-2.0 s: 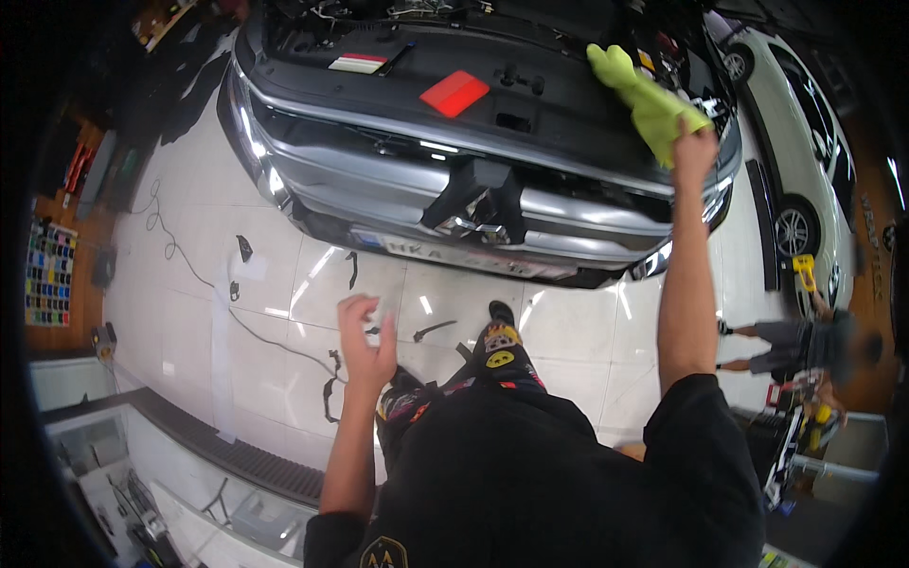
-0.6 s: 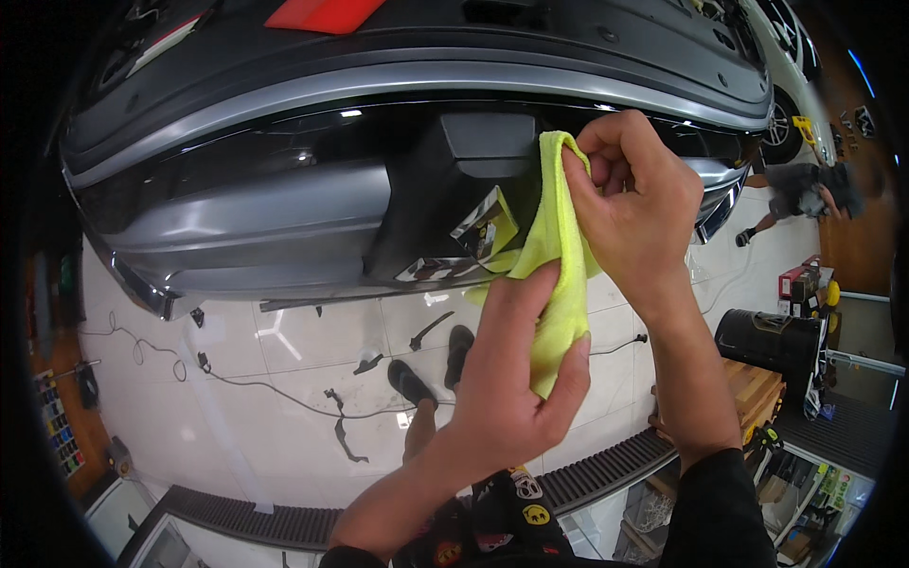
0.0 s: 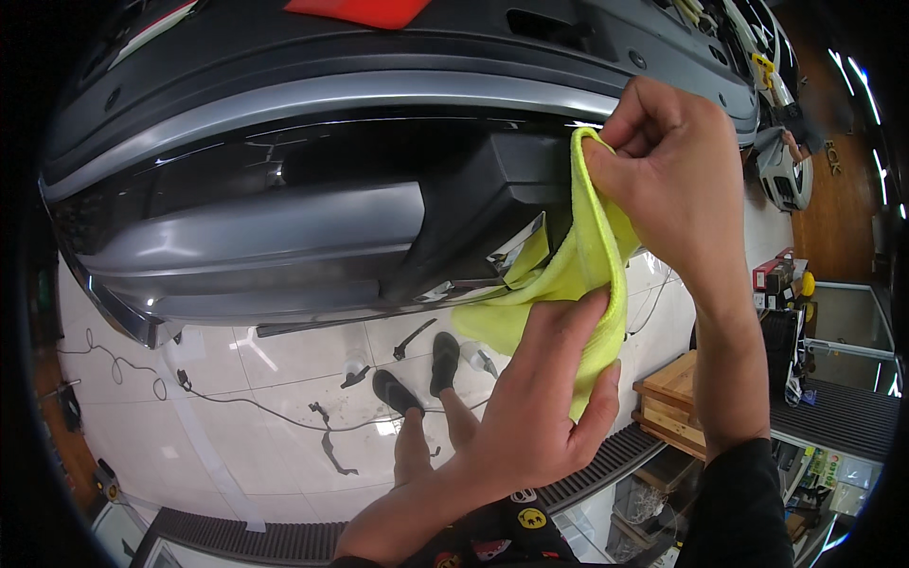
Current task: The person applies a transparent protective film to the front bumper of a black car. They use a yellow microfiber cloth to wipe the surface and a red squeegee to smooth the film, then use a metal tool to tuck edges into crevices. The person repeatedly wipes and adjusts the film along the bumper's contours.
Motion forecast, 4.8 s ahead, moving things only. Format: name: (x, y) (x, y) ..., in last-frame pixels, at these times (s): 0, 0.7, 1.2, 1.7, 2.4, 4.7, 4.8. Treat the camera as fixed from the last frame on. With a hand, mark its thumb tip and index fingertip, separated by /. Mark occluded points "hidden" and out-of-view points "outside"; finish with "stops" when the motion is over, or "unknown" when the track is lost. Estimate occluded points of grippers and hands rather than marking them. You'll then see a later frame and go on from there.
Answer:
yellow microfiber cloth: (582, 270) (569, 290) (191, 442) hidden hidden outside outside
slim metal utility knife: outside outside outside outside (679, 83) (596, 204) (596, 204)
left hand: (610, 374)/(602, 289) (580, 392)/(591, 338) unknown
right hand: (595, 148)/(620, 150) (616, 189)/(633, 195) (564, 345)/(560, 328) outside (628, 161)/(600, 88) (587, 219)/(600, 212) (586, 219)/(599, 213)

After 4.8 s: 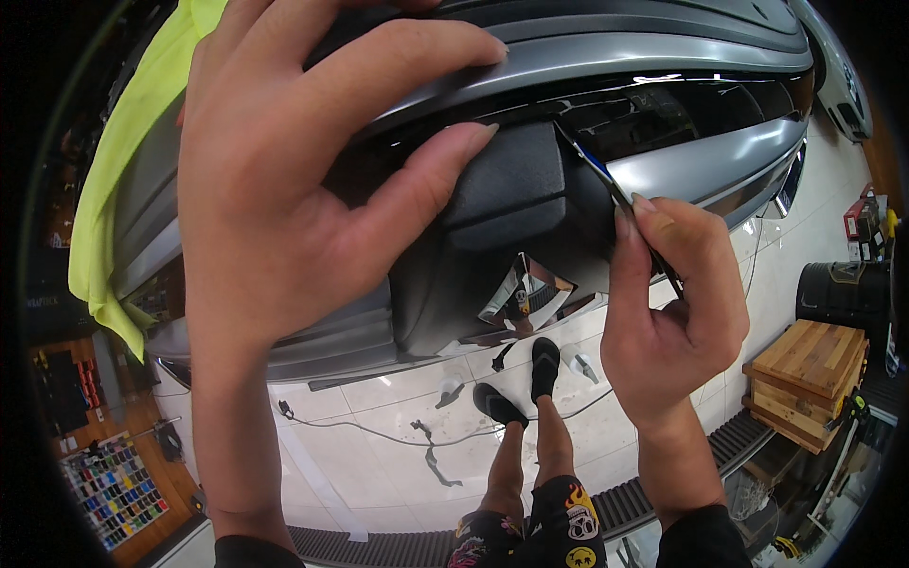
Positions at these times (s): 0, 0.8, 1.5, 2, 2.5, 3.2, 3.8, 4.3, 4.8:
slim metal utility knife: (625, 206) (535, 340) (475, 291) stops
left hand: (417, 131)/(467, 56) (380, 85)/(435, 31) (335, 75)/(412, 26) stops
right hand: (628, 223)/(639, 214) (525, 325)/(537, 339) (495, 219)/(482, 272) (513, 204)/(486, 257) (520, 202)/(487, 254) (528, 196)/(499, 252) unknown

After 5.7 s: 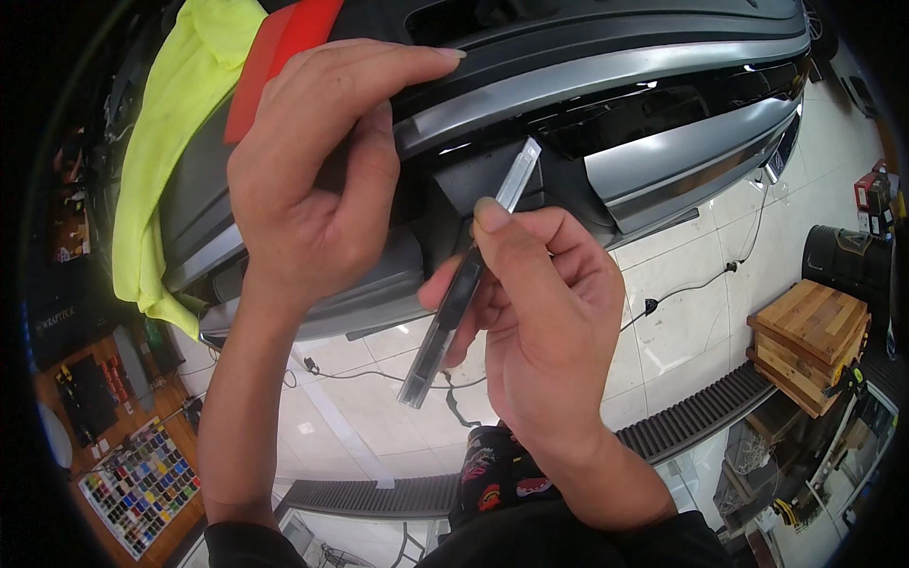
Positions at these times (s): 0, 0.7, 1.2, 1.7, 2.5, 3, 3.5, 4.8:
slim metal utility knife: (467, 270) (478, 277) (565, 202) (624, 156) (617, 148) (626, 132) (627, 128) (609, 164)
left hand: (357, 110)/(420, 65) (357, 108)/(418, 67) (365, 115)/(420, 67) (377, 92)/(392, 20) (396, 113)/(415, 16) (389, 114)/(404, 16) (380, 102)/(394, 25) (400, 120)/(401, 24)
right hand: (500, 202)/(480, 234) (493, 217)/(489, 249) (568, 236)/(578, 224) (642, 168)/(635, 155) (650, 165)/(640, 157) (659, 138)/(639, 121) (664, 139)/(649, 123) (636, 184)/(630, 183)

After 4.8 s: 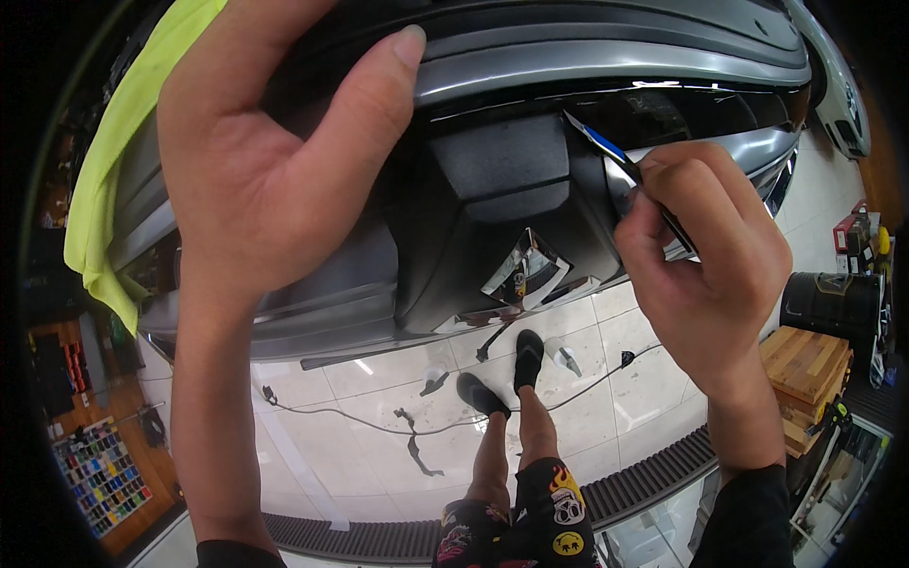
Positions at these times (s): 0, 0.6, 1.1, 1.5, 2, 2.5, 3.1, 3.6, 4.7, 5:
slim metal utility knife: (632, 173) (635, 172) (634, 169) (633, 173) (622, 183) (632, 205) (634, 139) (319, 92) (340, 99) (328, 98)
left hand: (408, 50)/outside (391, 70)/outside (379, 76)/outside (378, 77)/outside (378, 72)/outside (375, 58)/outside (398, 63)/outside (383, 72)/(395, 94) (368, 71)/(333, 128) (356, 70)/(329, 125)
right hand: (659, 199)/(657, 193) (664, 196)/(660, 189) (662, 194)/(656, 186) (658, 201)/(652, 193) (638, 222)/(635, 209) (638, 235)/(645, 218) (644, 189)/(644, 139) (442, 201)/(444, 82) (584, 182)/(596, 177) (587, 188)/(603, 185)

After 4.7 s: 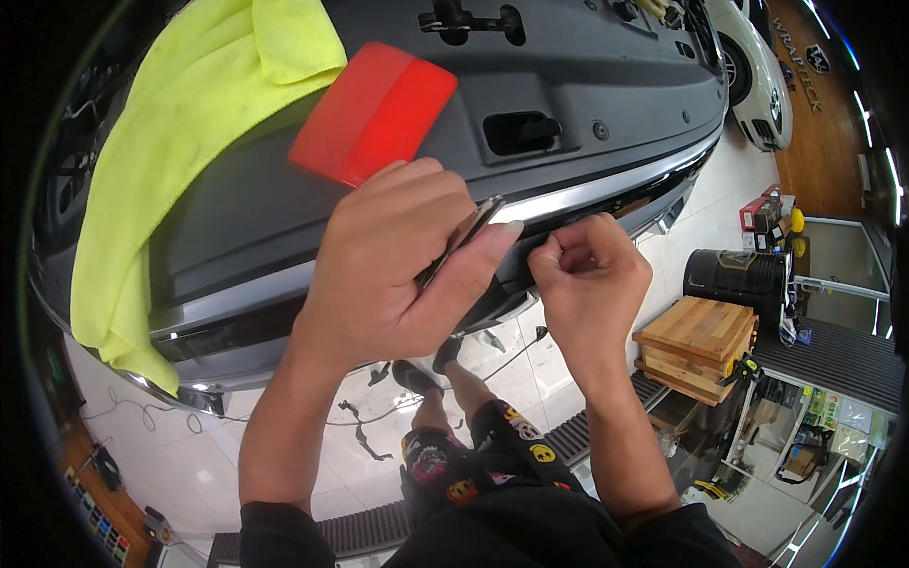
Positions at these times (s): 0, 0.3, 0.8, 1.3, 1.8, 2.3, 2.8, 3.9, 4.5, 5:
slim metal utility knife: (460, 241) (453, 240) (450, 224) (416, 223) (405, 219) (399, 209) (403, 215) (415, 226) (424, 255) (428, 262)
left hand: (486, 235)/(451, 255) (480, 235)/(449, 253) (475, 228)/(445, 248) (462, 212)/(436, 250) (406, 151)/(419, 217) (412, 143)/(412, 213) (429, 156)/(419, 209) (430, 170)/(423, 220) (436, 187)/(425, 231) (455, 159)/(450, 228)
right hand: (544, 252)/(554, 253) (545, 253)/(556, 255) (554, 252)/(560, 248) (549, 303)/(557, 313) (554, 332)/(556, 334) (544, 227)/(563, 212) (554, 233)/(561, 216) (545, 226)/(559, 219) (550, 230)/(566, 224) (574, 257)/(574, 252)

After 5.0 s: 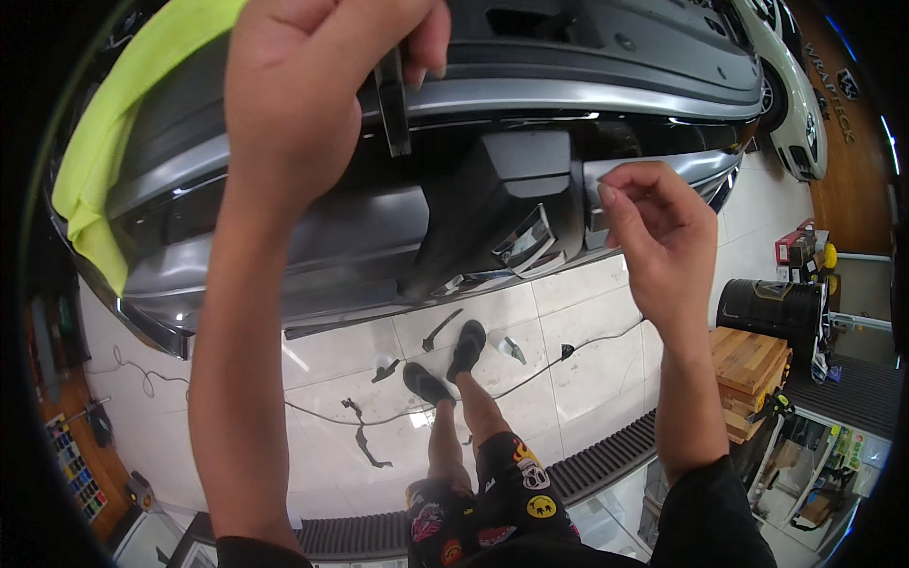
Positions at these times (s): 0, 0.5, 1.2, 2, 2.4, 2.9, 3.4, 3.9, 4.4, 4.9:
slim metal utility knife: (391, 88) (279, 295) hidden hidden (169, 361) (306, 458) (392, 494) (545, 379) outside (562, 4)
left hand: outside/(425, 53) (220, 221)/(293, 302) (347, 27)/(307, 3) (259, 59)/(231, 35) (177, 345)/(161, 327) (304, 455)/(312, 449) (389, 492)/(438, 466) (403, 508)/(414, 456) (424, 439)/(422, 414) (418, 490)/(419, 494)
right hand: (608, 190)/(608, 186) (618, 310)/(630, 316) (637, 326)/(630, 315) (640, 342)/(634, 339) (616, 345)/(613, 338) (571, 412)/(572, 405) (542, 517)/(530, 480) (588, 408)/(574, 389) outside (591, 9)/outside

